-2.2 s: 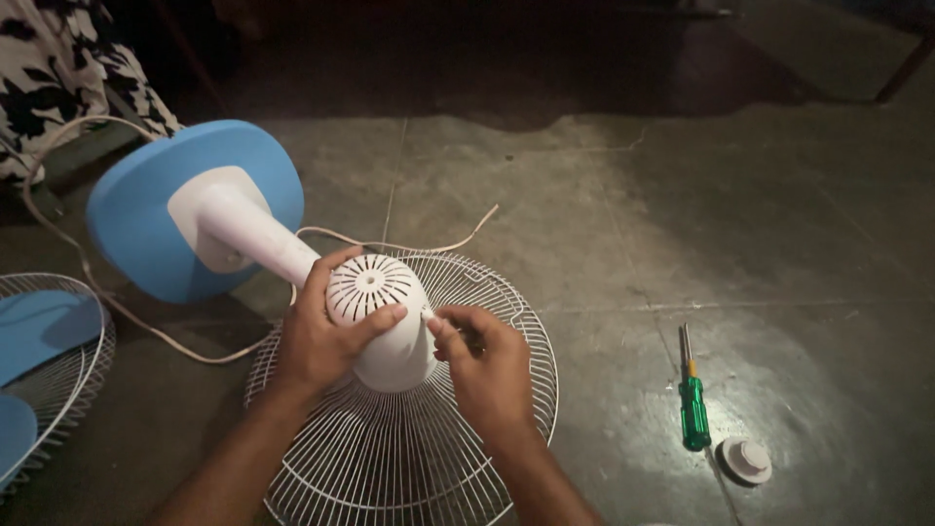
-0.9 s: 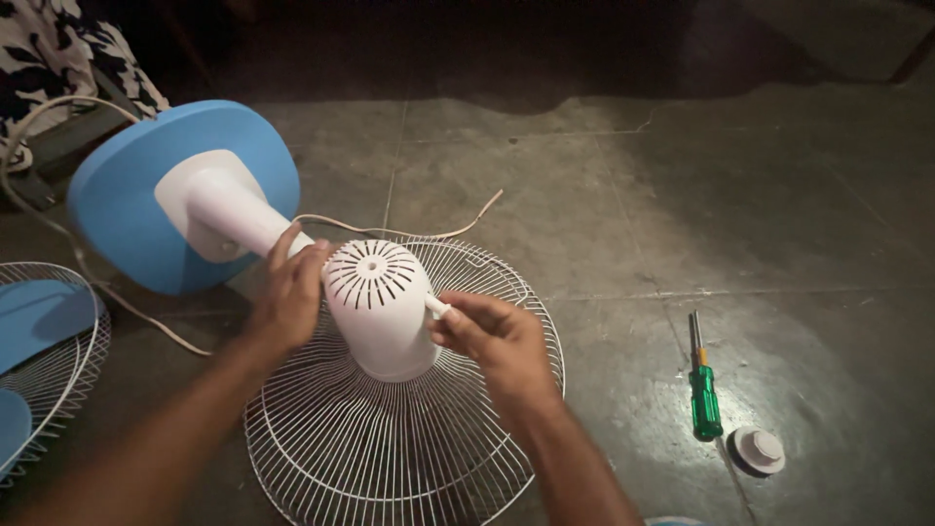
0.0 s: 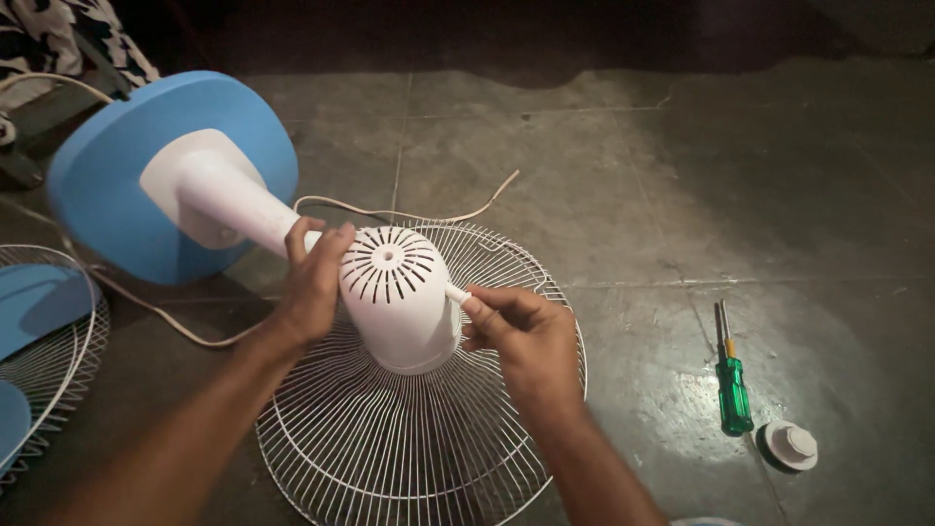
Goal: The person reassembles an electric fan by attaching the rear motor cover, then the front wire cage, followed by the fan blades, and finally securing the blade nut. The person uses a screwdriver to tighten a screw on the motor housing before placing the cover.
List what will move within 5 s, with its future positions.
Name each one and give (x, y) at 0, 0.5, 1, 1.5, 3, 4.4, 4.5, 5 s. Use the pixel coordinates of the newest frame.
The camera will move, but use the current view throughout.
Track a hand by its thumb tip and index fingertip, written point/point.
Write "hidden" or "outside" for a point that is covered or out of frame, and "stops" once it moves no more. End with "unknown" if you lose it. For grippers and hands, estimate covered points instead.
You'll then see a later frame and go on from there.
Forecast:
blue and white table fan with rear wire cage: (370, 292) (376, 299) (379, 301) (374, 306) (386, 283) (394, 298) (381, 310) (382, 287)
left hand: (342, 243)/(362, 243) (349, 267)/(360, 244) (350, 264)/(361, 236) (345, 270)/(362, 244) (282, 279)/(317, 204) (243, 310)/(253, 250) (215, 341)/(207, 264) (241, 423)/(214, 369)
right hand: (472, 305)/(467, 292) (463, 300)/(460, 292) (459, 300)/(459, 294) (459, 306)/(461, 297) (452, 285)/(484, 268) (582, 201)/(593, 170) (590, 221)/(620, 175) (625, 389)/(664, 353)

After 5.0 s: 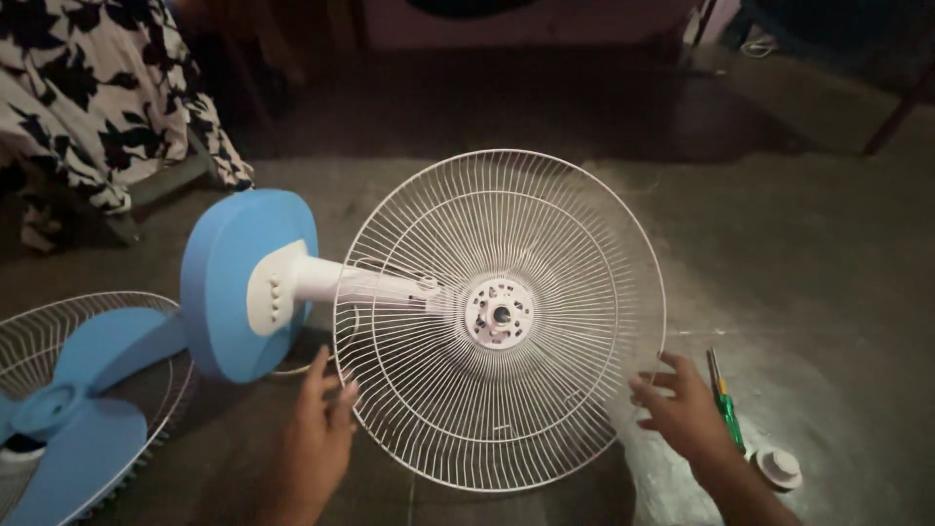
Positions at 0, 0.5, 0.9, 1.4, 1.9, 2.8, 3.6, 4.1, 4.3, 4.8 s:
blue three-blade fan propeller: (51, 406) (51, 406) (51, 406) (51, 406) (51, 406) outside outside (417, 307) (511, 349) (507, 380)
left hand: (358, 393)/(334, 355) (347, 394)/(338, 361) (311, 366)/(287, 360) (68, 444)/outside (98, 479)/outside outside (53, 431)/outside (302, 441)/(256, 453) (396, 458)/(361, 453) (408, 476)/(382, 452)
right hand: (633, 385)/(659, 362) (626, 398)/(658, 361) (623, 399)/(667, 359) (542, 431)/(567, 393) outside/(198, 475) (121, 489)/(129, 430) (504, 435)/(506, 384) (582, 401)/(577, 393) (629, 391)/(604, 360) (537, 405)/(582, 331)

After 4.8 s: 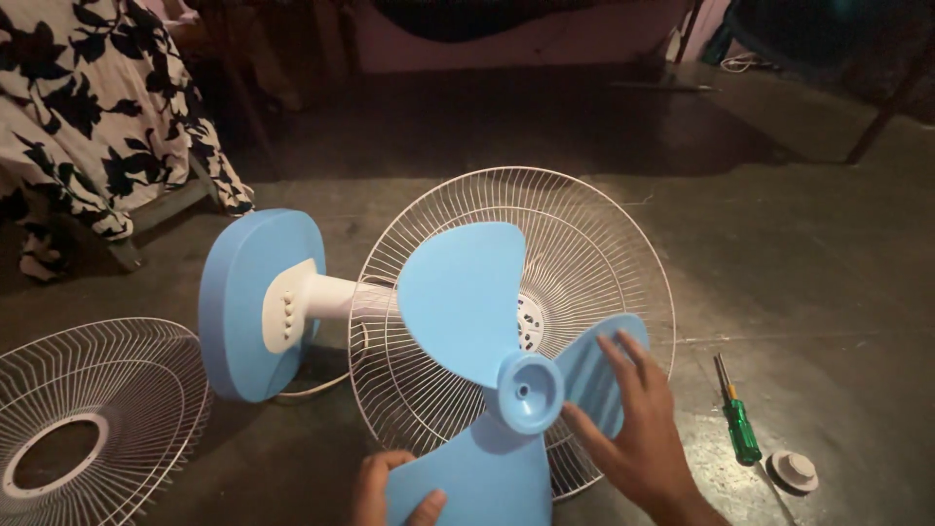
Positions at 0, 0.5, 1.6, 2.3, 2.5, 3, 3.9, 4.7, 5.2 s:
blue three-blade fan propeller: (526, 392) (500, 342) (491, 368) (524, 343) stops
left hand: (435, 488)/(409, 464) (436, 458)/(421, 435) (491, 410)/(455, 371) (506, 393)/(501, 364) (522, 363)/(510, 349) (522, 350)/(513, 336) (534, 348)/(521, 334) (527, 344)/(518, 337) (527, 341)/(518, 333)
right hand: (564, 413)/(606, 339) (521, 360)/(652, 322) (522, 349)/(521, 353) (538, 326)/(548, 315) (530, 334)/(542, 325) (533, 330)/(552, 308) (541, 318)/(555, 304) (532, 332)/(558, 307) (524, 333)/(572, 325)

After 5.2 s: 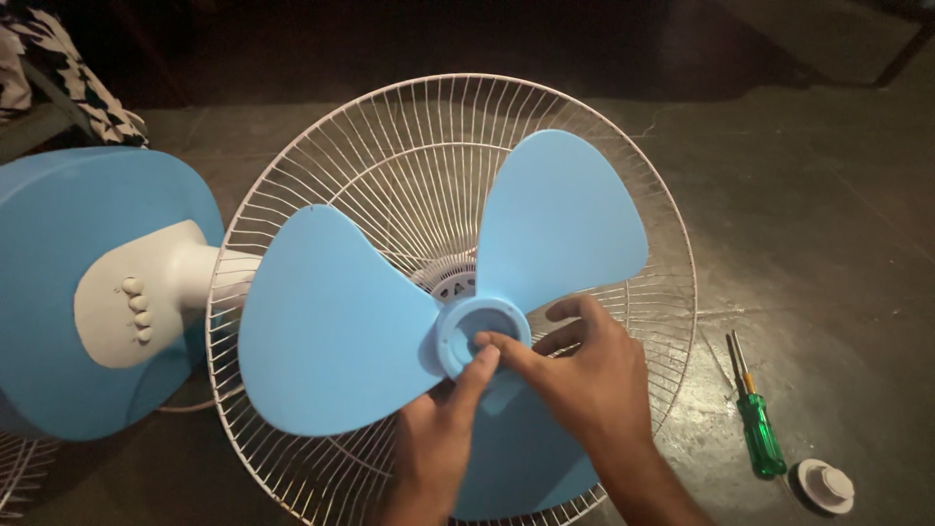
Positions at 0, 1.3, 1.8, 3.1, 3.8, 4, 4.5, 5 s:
white plastic blade nut: (825, 485) (825, 485) (825, 485) (825, 485) (818, 455) (824, 460) (872, 356) (495, 392)
left hand: (486, 355)/(476, 338) (403, 412)/(365, 419) (335, 459)/(301, 427) (328, 487)/(300, 450) (317, 470)/(298, 462) (316, 479)/(302, 468) (329, 467)/(305, 462) (330, 465)/(306, 462)
right hand: (482, 344)/(552, 323) (470, 356)/(483, 323) (449, 385)/(471, 309) (531, 430)/(529, 343) (811, 447)/(834, 426) (823, 447)/(839, 433) (842, 349)/(870, 328) (489, 428)/(486, 376)

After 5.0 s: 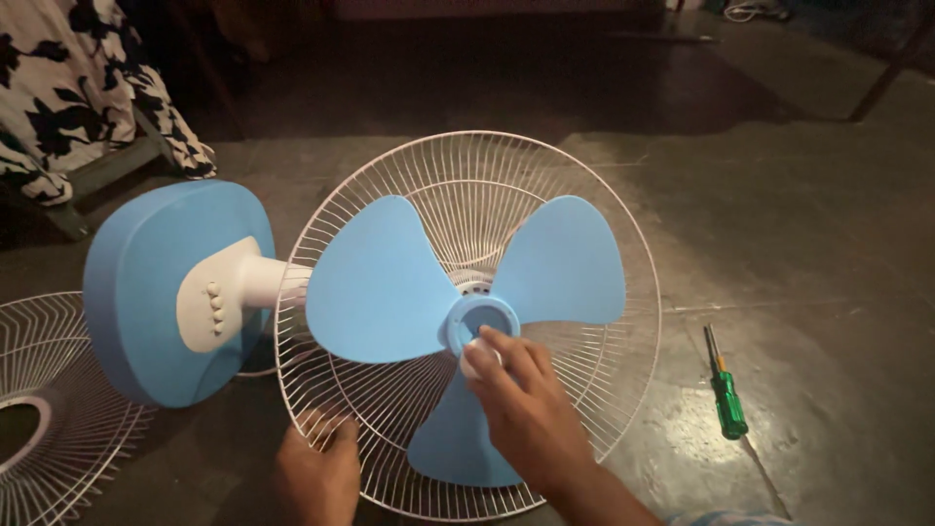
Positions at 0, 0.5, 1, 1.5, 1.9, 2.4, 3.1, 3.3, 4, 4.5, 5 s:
white plastic blade nut: (479, 357) (470, 347) (471, 348) (510, 333) (520, 336) (493, 329) (476, 328) (474, 328) (477, 330) (480, 326) (475, 321)
left hand: (351, 422)/(332, 421) (351, 423)/(326, 420) (346, 418)/(284, 417) (473, 382)/(475, 342) (482, 352)/(466, 329) (472, 338)/(464, 311) (475, 372)/(465, 322) (475, 371)/(458, 330) (484, 361)/(470, 318) (490, 349)/(476, 314) (477, 349)/(471, 317)
right hand: (474, 382)/(472, 341) (482, 369)/(463, 335) (472, 368)/(460, 339) (504, 354)/(512, 316) (514, 353)/(522, 318) (494, 353)/(503, 307) (491, 363)/(477, 317) (486, 360)/(468, 315) (501, 365)/(481, 306) (512, 367)/(497, 291) (491, 370)/(502, 300)

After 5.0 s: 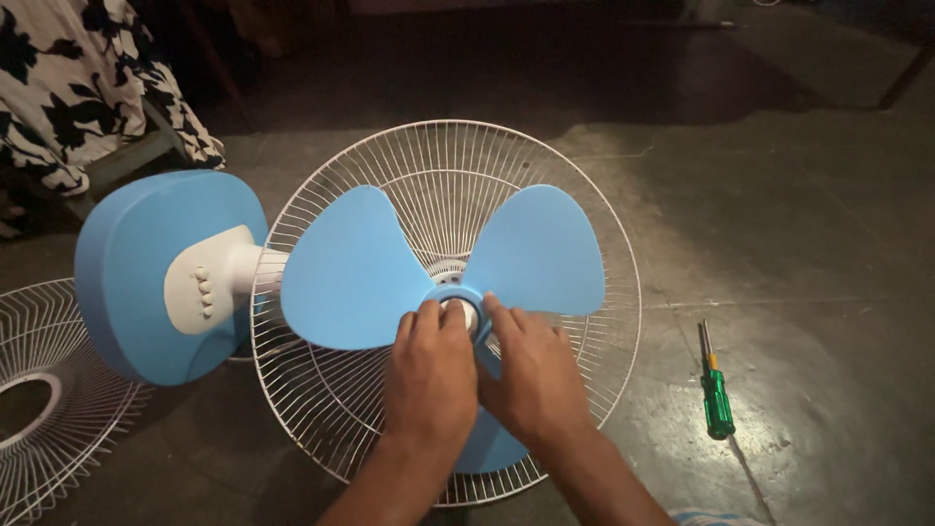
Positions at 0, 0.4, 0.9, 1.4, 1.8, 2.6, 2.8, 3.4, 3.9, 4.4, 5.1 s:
right hand: (475, 364)/(488, 294) (491, 381)/(484, 274) (466, 445)/(495, 333) (404, 479)/(433, 406) (480, 401)/(509, 314) (443, 469)/(444, 404) (483, 397)/(503, 322) (424, 486)/(432, 392) (487, 411)/(531, 304) (417, 506)/(459, 411) (490, 450)/(492, 315)

